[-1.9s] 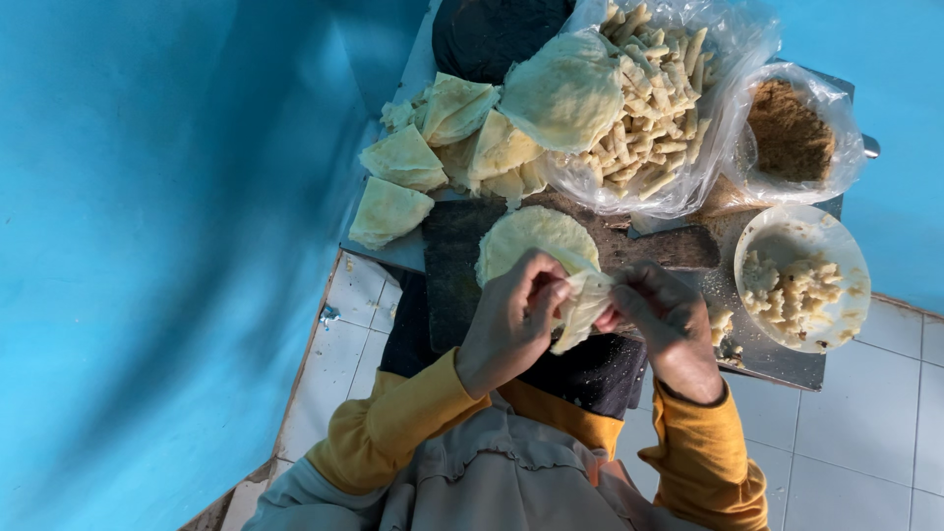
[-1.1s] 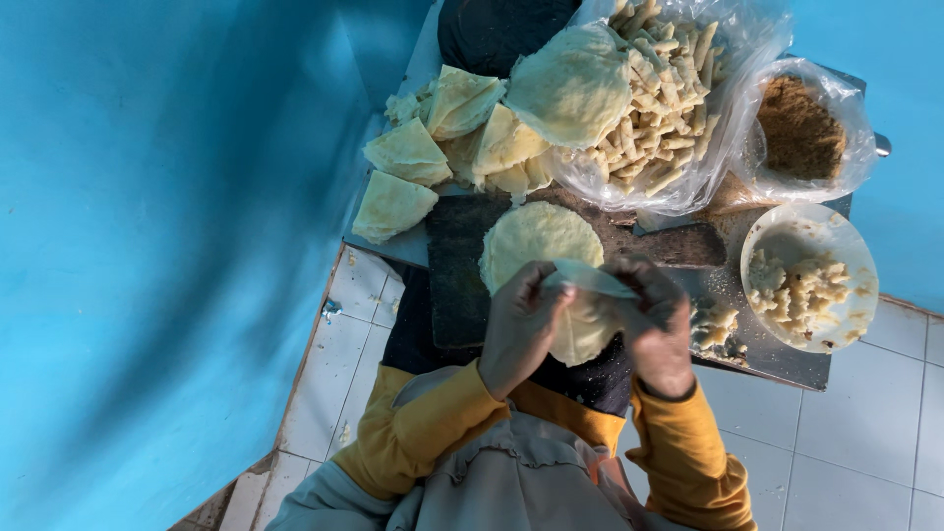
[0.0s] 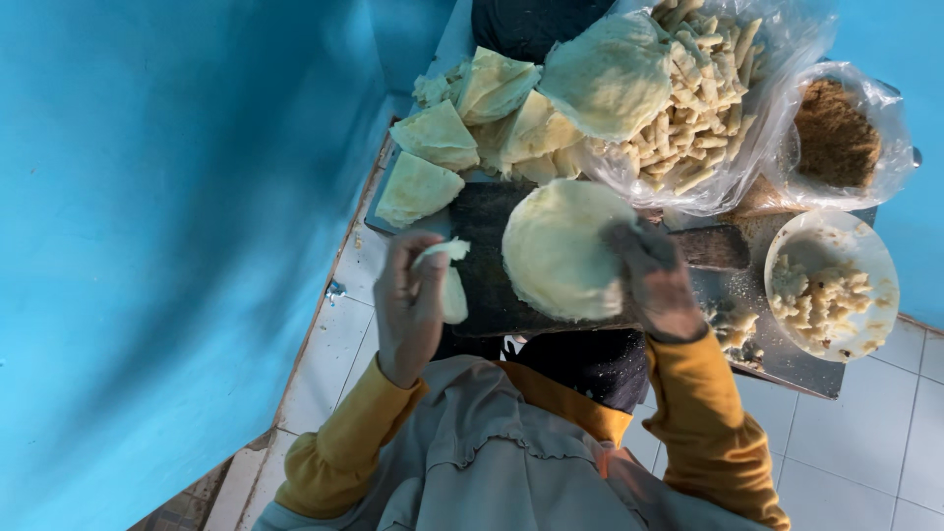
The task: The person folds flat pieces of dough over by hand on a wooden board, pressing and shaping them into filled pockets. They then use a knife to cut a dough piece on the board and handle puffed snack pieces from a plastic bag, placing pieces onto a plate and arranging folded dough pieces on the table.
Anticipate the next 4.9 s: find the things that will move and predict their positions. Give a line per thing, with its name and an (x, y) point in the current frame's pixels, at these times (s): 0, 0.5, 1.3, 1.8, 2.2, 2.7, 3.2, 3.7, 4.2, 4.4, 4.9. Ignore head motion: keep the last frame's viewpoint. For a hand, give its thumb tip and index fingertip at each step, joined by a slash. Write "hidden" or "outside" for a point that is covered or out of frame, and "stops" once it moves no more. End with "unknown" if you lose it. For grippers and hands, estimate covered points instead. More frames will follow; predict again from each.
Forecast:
thin round dough sheet: (569, 248) (568, 256) (581, 265) (581, 265) hidden hidden hidden hidden hidden hidden hidden
thin round dough sheet: (448, 280) (465, 283) (541, 307) (637, 238) (563, 255) (567, 257) (573, 256) hidden hidden hidden hidden
thin round dough sheet: (608, 77) (608, 77) (608, 77) (608, 77) (608, 77) (608, 77) (603, 65) (610, 255) (597, 272) (599, 275) (596, 266)
left hand: (440, 254)/(441, 241) (539, 315)/(534, 291) (559, 314)/(557, 302) (574, 239)/(573, 225) (524, 292)/(537, 283) (549, 331)/(553, 288) (553, 329)/(573, 281) (589, 239)/(591, 213) (599, 262)/(599, 237) (598, 262)/(589, 254) (551, 246)/(557, 244)
right hand: (624, 238)/(601, 236) (608, 248)/(602, 238) (565, 353)/(569, 290) (664, 245)/(659, 226) (600, 290)/(599, 277) (634, 283)/(610, 278) (620, 103)/(623, 97) (656, 202)/(652, 196) (622, 258)/(615, 237) (615, 264)/(609, 251) (630, 244)/(634, 249)

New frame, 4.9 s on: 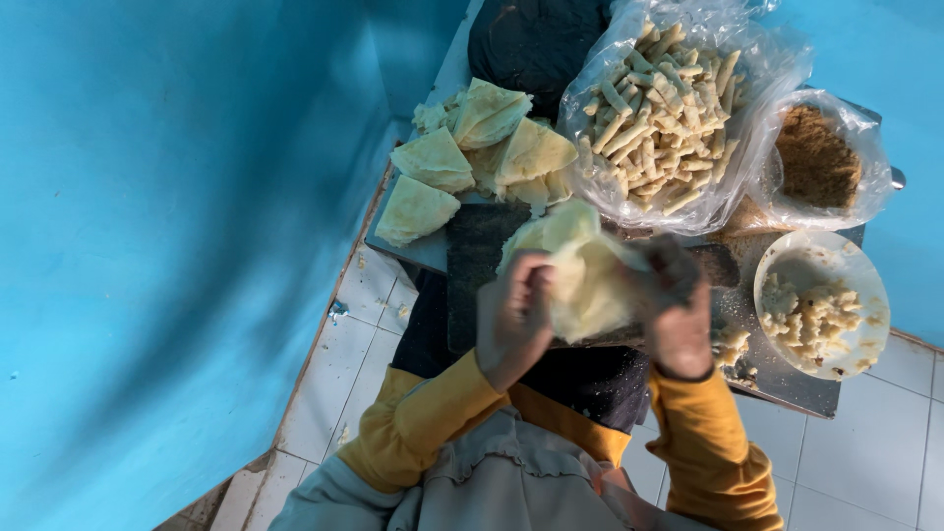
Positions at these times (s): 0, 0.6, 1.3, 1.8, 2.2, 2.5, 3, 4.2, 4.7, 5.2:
thin round dough sheet: (587, 283) (544, 291) (406, 274) (457, 267) (563, 275) (567, 278) (571, 307) (561, 301) (567, 289) (377, 289)
thin round dough sheet: (612, 288) (628, 282) (549, 275) (553, 258) stops
thin round dough sheet: hidden hidden hidden hidden hidden hidden hidden (582, 308) (613, 288) (674, 302)
left hand: (546, 265)/(552, 263) (477, 269)/(486, 259) (388, 252)/(399, 234) (459, 262)/(470, 257) (557, 292)/(566, 270) (575, 307)/(577, 277) (578, 307)/(578, 288) (541, 289)/(546, 282) (515, 278)/(529, 274) (356, 268)/(367, 260)
right hand: (624, 263)/(628, 267) (685, 267)/(684, 260) (596, 267)/(596, 249) (608, 290)/(619, 248) (585, 303)/(592, 280) (589, 317)/(593, 297) (600, 306)/(593, 300) (595, 303)/(595, 272) (644, 268)/(652, 268) (686, 268)/(673, 263)

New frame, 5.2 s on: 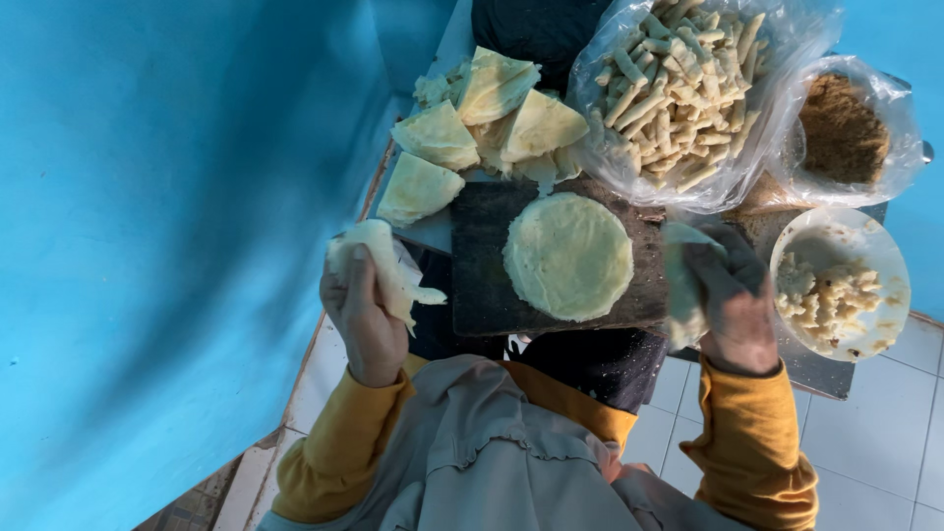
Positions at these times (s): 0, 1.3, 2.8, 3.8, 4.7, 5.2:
large kitchen knife: (926, 152) (926, 152) hidden hidden (580, 289) (576, 282)
thin round dough sheet: (381, 271) (572, 292) (572, 255) (572, 255) hidden hidden
thin round dough sheet: (684, 283) (568, 230) hidden hidden hidden hidden
left hand: (359, 249)/(370, 242) (556, 294)/(541, 265) (545, 335)/(562, 294) (545, 288)/(546, 238) (571, 285)/(570, 226) (536, 250)/(539, 196)
right hand: (698, 248)/(684, 243) (601, 281)/(594, 285) (882, 180)/(885, 167) unknown

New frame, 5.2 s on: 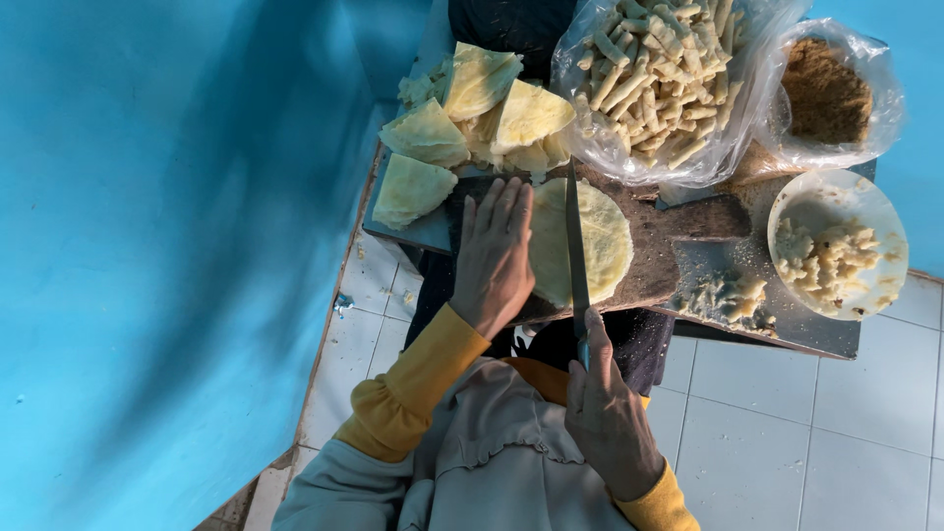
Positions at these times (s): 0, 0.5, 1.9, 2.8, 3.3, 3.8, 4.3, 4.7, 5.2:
large kitchen knife: (578, 268) (580, 268) (583, 282) (576, 259) (582, 299) (659, 427) (636, 289) (731, 226) (697, 107)
half-round stack of dough sheets: (547, 243) (547, 243) (547, 243) (547, 243) (547, 243) (547, 243) (543, 240) (568, 291) (639, 267)
left hand: (533, 243)/(531, 189) (577, 262)/(559, 202) (587, 264)/(563, 199) (583, 270)/(558, 204) (569, 252)/(558, 191) (568, 237)/(551, 178) (544, 221)/(524, 195) (543, 270)/(528, 256) (600, 306)/(585, 291)
right hand: (576, 368)/(598, 310) (581, 378)/(600, 313) (586, 375)/(603, 313) (583, 383)/(600, 327) (579, 389)/(601, 325) (688, 491)/(701, 433) (653, 382)/(665, 330) (659, 349)/(659, 319) (661, 237)/(669, 212)

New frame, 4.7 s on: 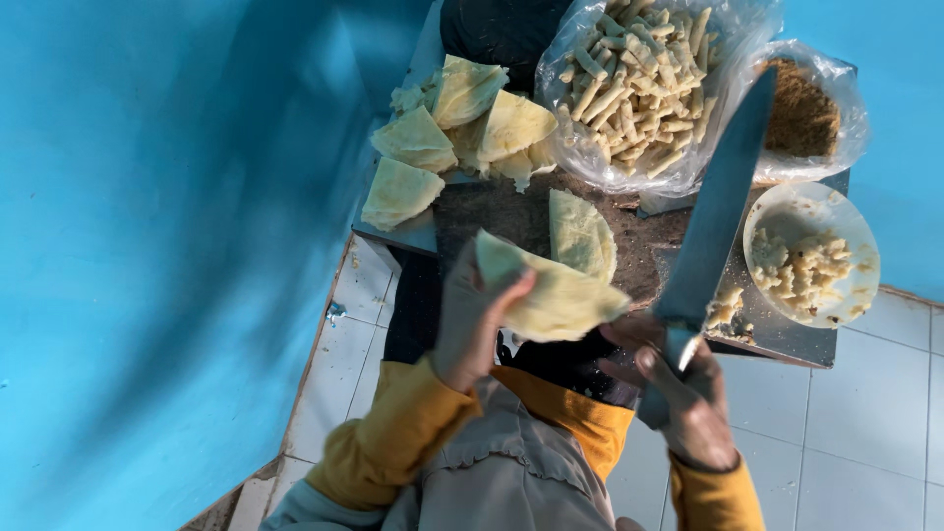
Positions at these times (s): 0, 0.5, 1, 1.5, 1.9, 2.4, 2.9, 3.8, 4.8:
large kitchen knife: (711, 236) (678, 122) (611, 104) (618, 95) (637, 90) (588, 106) (601, 127) (597, 126) (681, 152)
half-round stack of dough sheets: (549, 292) (621, 273) (604, 252) (608, 252) (616, 247) (594, 242) (587, 241) (583, 241) (563, 257)
half-round stack of dough sheets: (583, 236) (583, 236) (583, 236) (583, 236) (583, 236) (575, 247) (577, 250) (581, 249) (562, 265)
left hand: (528, 275)/(514, 262) (587, 314)/(572, 299) (601, 296)/(574, 269) (596, 266)/(571, 242) (612, 284)/(587, 265) (592, 273)/(565, 259) (600, 246)/(569, 249) (601, 232)/(562, 211) (572, 254)/(545, 209)
right hand: (643, 356)/(643, 327) (645, 248)/(653, 223) (616, 218)/(619, 185) (619, 217)/(622, 183) (627, 209)/(635, 179) (597, 205)/(604, 181) (601, 224)/(613, 203) (596, 225)/(603, 202) (607, 247)/(627, 229)

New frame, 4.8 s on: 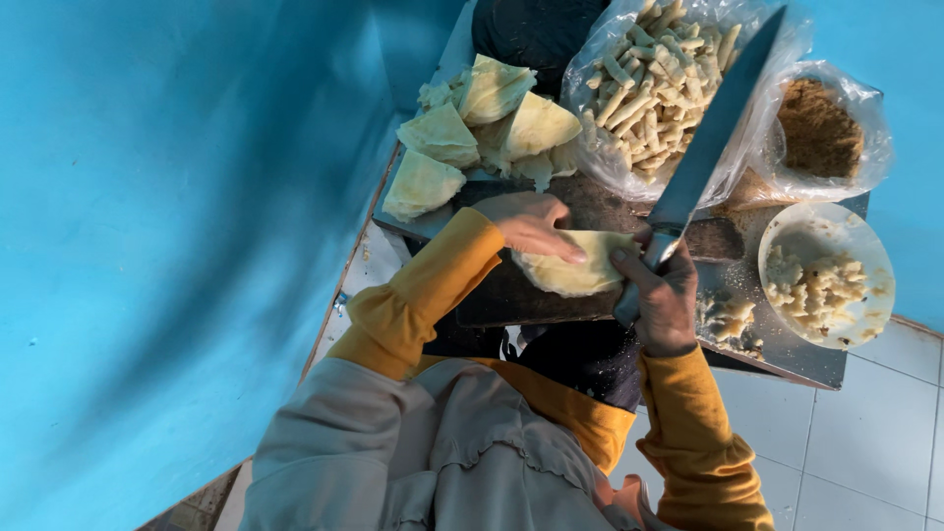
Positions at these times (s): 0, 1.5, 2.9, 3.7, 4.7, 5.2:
large kitchen knife: (701, 165) (579, 277) (574, 271) (586, 366) outside hidden
half-round stack of dough sheets: (575, 261) (578, 262) (578, 262) (578, 262) (586, 281) (599, 287)
half-round stack of dough sheets: (575, 268) (586, 264) (586, 264) (586, 264) (595, 286) (608, 289)
left hand: (584, 260)/(559, 214) (562, 282)/(561, 228) (574, 283)/(561, 233) (576, 278)/(564, 231) (585, 298)/(564, 254) (598, 311)/(581, 264)
right hand: (620, 255)/(641, 238) (576, 387)/(598, 323) (574, 380)/(591, 319) (590, 455)/(608, 391) outside (808, 154)/(802, 127)

